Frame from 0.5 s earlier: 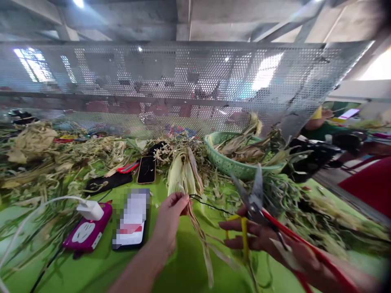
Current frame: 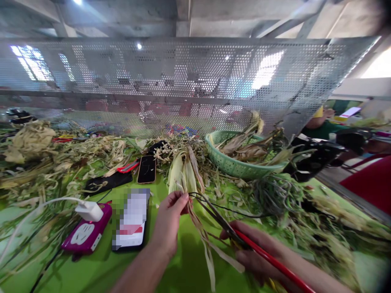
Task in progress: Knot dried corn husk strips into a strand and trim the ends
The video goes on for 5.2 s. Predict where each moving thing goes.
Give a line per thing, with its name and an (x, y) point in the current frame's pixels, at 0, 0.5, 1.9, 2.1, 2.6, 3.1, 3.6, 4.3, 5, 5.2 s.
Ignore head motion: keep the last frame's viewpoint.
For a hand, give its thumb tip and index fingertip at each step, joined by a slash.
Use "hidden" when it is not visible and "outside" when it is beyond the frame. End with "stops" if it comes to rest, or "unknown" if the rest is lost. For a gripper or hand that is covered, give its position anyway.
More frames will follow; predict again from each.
bunch of dried corn husk strips: (197, 224) (201, 222) (196, 225) (197, 225) (202, 227) (213, 233) (232, 226) (218, 211) (219, 205) (219, 204)
scissors with red and yellow handles: (241, 238) (230, 231) (255, 210) (257, 202) (263, 204) (270, 206) stops
left hand: (189, 194)/(189, 197) (193, 196)/(191, 200) (185, 192)/(183, 194) (186, 193)/(185, 195) (191, 197)/(191, 199) (209, 208)/(205, 207) (221, 202)/(216, 199) (215, 200)/(210, 200) (215, 201)/(219, 200) (215, 204)/(222, 202)
right hand: (238, 253)/(223, 236) (219, 235)/(216, 237) (246, 210)/(247, 202) (258, 202)/(254, 188) (244, 217)/(234, 198) (213, 208)/(208, 207) (223, 211)/(226, 215) (220, 219)/(218, 217) (229, 209)/(222, 207) (230, 206)/(223, 204)

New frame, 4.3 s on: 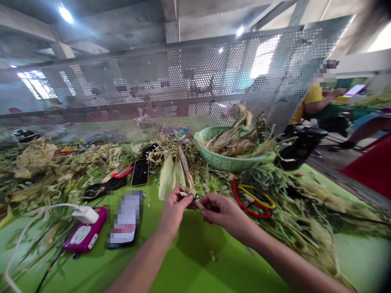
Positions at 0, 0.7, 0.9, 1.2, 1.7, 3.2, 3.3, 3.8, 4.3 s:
bunch of dried corn husk strips: (199, 204) (199, 199) (199, 198) (198, 193) (194, 180) (197, 184) stops
left hand: (195, 194)/(192, 195) (193, 195)/(198, 194) (194, 199)/(201, 196) (193, 195)/(195, 198) (194, 193)/(194, 192) (197, 196)/(198, 201) (198, 196)/(197, 202) (196, 195)/(198, 199) (195, 194)/(196, 197)
right hand: (200, 212)/(200, 210) (209, 202)/(203, 200) (209, 199)/(204, 198) (222, 180)/(212, 177) (207, 192)/(206, 179) (198, 187)/(196, 188) (197, 187)/(196, 189) (197, 187)/(194, 190) (195, 190)/(197, 192)

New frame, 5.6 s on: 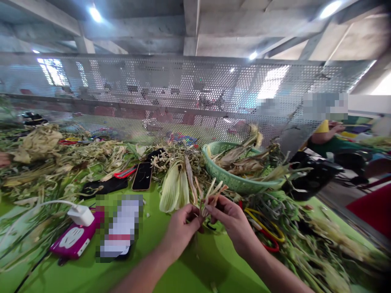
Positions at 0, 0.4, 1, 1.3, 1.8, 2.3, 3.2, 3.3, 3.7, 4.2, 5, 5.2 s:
bunch of dried corn husk strips: (205, 203) (205, 206) (204, 205) (205, 207) (207, 204) (206, 205) (207, 203) (210, 201) (209, 204) (205, 202) (196, 209) (196, 205)
left hand: (207, 215)/(204, 218) (204, 214)/(202, 218) (201, 214)/(200, 217) (202, 217)/(201, 219) (204, 213)/(204, 217) (204, 212)/(205, 221) (204, 214)/(203, 222) (205, 216)/(205, 219) (213, 226)/(216, 230) (206, 218)/(208, 220) (195, 204)/(197, 205) (196, 206)/(196, 209)
right hand: (206, 204)/(207, 204) (203, 207)/(203, 208) (203, 209)/(208, 212) (214, 200)/(214, 200) (206, 206)/(203, 208) (204, 210)/(200, 205) (207, 206)/(206, 212) (208, 204)/(207, 208) (208, 203)/(208, 214) (207, 206)/(204, 212) (204, 217)/(202, 219) (209, 211)/(205, 209)

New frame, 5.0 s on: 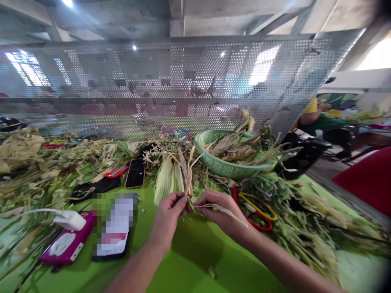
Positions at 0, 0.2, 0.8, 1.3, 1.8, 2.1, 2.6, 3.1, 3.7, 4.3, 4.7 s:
bunch of dried corn husk strips: (190, 199) (190, 195) (193, 201) (189, 198) (197, 203) (198, 204) (191, 209) (194, 198) (195, 199) (195, 199) (196, 204)
left hand: (188, 195)/(191, 196) (189, 197)/(190, 200) (193, 202)/(193, 207) (191, 198)/(191, 201) (194, 205)/(196, 208) (194, 207)/(197, 208) (196, 212)/(201, 216) (195, 203)/(196, 202) (196, 202)/(199, 205) (195, 201)/(199, 206) (197, 203)/(201, 207)
right hand: (198, 207)/(196, 209) (203, 200)/(199, 199) (200, 197)/(202, 200) (196, 222)/(184, 224) (200, 195)/(201, 195) (200, 196)/(203, 203) (197, 210)/(195, 217) (199, 205)/(193, 205) (204, 198)/(195, 193) (200, 201)/(195, 199) (200, 203)/(199, 203)

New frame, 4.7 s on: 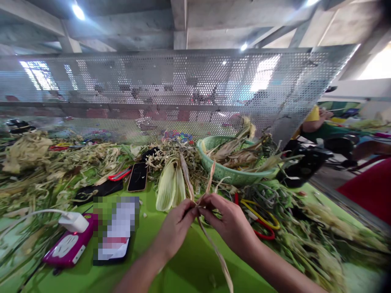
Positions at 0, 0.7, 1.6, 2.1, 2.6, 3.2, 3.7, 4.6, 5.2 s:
bunch of dried corn husk strips: (198, 209) (196, 208) (189, 202) (192, 206) (189, 209) (188, 214) (190, 210) (190, 206) (188, 205)
left hand: (199, 209)/(203, 213) (199, 210)/(206, 211) (189, 200)/(192, 196) (193, 204)/(197, 201) (191, 202)/(189, 199) (194, 218)/(199, 217) (193, 206)/(191, 207) (190, 203)/(186, 201) (187, 202)/(184, 200)
right hand: (202, 209)/(200, 209) (202, 207)/(198, 207) (202, 207)/(201, 203) (205, 203)/(202, 204) (197, 216)/(193, 211) (193, 221)/(182, 207) (198, 221)/(194, 221) (202, 213)/(192, 210) (195, 219)/(184, 210)

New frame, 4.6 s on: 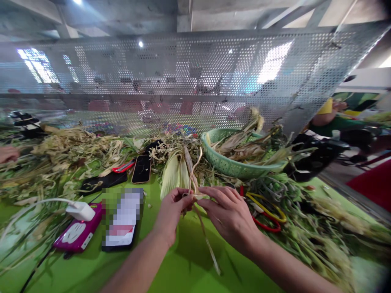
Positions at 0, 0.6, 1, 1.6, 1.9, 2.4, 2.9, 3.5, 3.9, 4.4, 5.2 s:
left hand: (195, 195)/(191, 193) (193, 193)/(189, 192) (199, 198)/(193, 195) (201, 199)/(195, 196) (193, 194)/(189, 192) (197, 199)/(195, 196) (203, 206)/(203, 202) (199, 208)/(203, 207) (205, 204)/(198, 199) (203, 201)/(199, 198) (197, 200)/(193, 197)
right hand: (207, 205)/(197, 202) (201, 210)/(189, 201) (201, 207)/(196, 206) (205, 199)/(205, 196) (201, 200)/(194, 202) (202, 206)/(195, 201) (201, 202)/(204, 204) (201, 201)/(205, 201) (203, 199)/(210, 202) (202, 197)/(208, 200) (214, 188)/(212, 189)

